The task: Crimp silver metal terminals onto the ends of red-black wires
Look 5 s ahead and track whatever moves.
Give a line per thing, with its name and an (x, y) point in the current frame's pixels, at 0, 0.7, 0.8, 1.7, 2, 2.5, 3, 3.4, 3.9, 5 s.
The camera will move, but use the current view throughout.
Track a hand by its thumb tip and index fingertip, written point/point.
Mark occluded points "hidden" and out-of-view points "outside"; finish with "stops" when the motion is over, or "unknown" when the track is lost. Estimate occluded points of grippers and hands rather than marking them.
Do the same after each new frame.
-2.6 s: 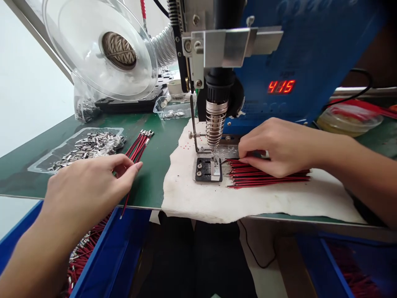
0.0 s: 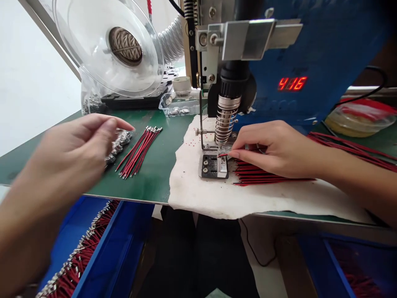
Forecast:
silver metal terminal: hidden (201, 143) (203, 140) (212, 150) (215, 151) stops
left hand: (125, 126)/(135, 130) (202, 139)/(207, 137) (202, 138)/(209, 135) (212, 151)/(211, 148) (213, 152)/(214, 151) stops

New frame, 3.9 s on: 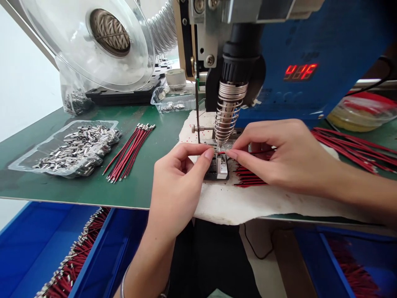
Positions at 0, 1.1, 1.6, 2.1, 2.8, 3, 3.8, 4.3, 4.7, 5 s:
left hand: (214, 151)/(213, 154) (215, 150)/(213, 152) (214, 151)/(212, 153) (213, 150)/(211, 153) (215, 152)/(211, 156) (215, 152)/(212, 157) (212, 145)/(207, 152) (209, 144)/(207, 163) stops

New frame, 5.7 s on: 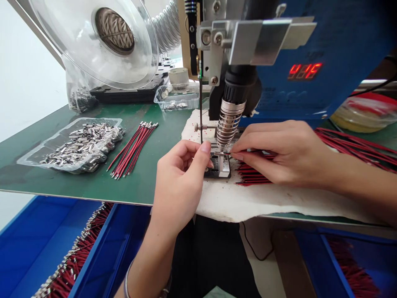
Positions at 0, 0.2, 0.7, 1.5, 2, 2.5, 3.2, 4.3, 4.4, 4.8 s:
red-black wire: (256, 152) (256, 152) (268, 154) (257, 209) (159, 204) (143, 175) (140, 160) hidden hidden hidden
silver metal terminal: (216, 154) (217, 153) (224, 150) (200, 169) (157, 140) (159, 133) (153, 128) hidden hidden hidden
red-black wire: hidden hidden hidden hidden (257, 156) (257, 156) (261, 155) (263, 148) (260, 148) (257, 148)
left hand: (213, 142)/(210, 163) (214, 141)/(210, 163) (192, 144)/(208, 170) (243, 196)/(248, 215) (164, 178)/(160, 193) (152, 155)/(143, 166) (153, 137)/(139, 149) unknown
right hand: (240, 156)/(233, 161) (241, 155)/(235, 160) (246, 155)/(243, 159) (257, 185)/(259, 193) (258, 159)/(262, 162) (260, 160)/(259, 163) (260, 159)/(258, 164) (241, 153)/(239, 155) (235, 153)/(234, 155) (231, 152)/(233, 154)

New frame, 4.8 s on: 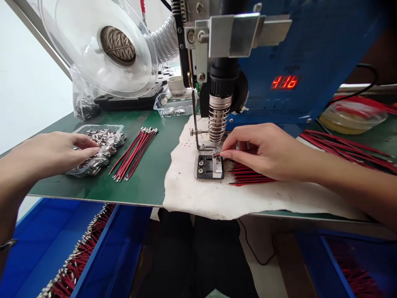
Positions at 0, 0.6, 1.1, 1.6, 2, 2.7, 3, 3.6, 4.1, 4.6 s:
silver metal terminal: hidden (140, 143) (206, 146) (209, 152) stops
left hand: (100, 150)/(96, 151) (137, 142)/(132, 139) (206, 144)/(207, 144) (209, 151)/(208, 151) stops

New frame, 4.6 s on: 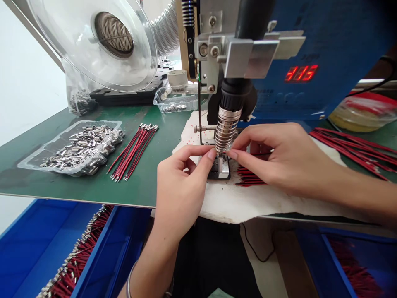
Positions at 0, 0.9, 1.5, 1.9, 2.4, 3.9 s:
left hand: (215, 151)/(215, 152) (218, 148)/(216, 153) (216, 150)/(215, 154) (217, 151)/(215, 154) (212, 147)/(212, 154) (176, 153)/(175, 173)
right hand: (230, 153)/(232, 160) (238, 153)/(232, 154) (237, 154)/(230, 158) stops

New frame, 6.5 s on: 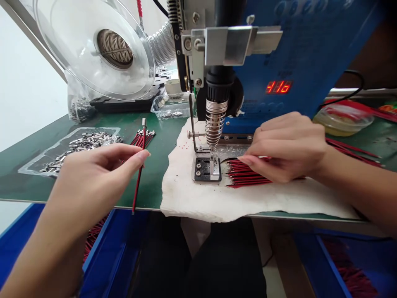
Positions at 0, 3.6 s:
right hand: (241, 159)/(256, 166) (257, 174)/(256, 178)

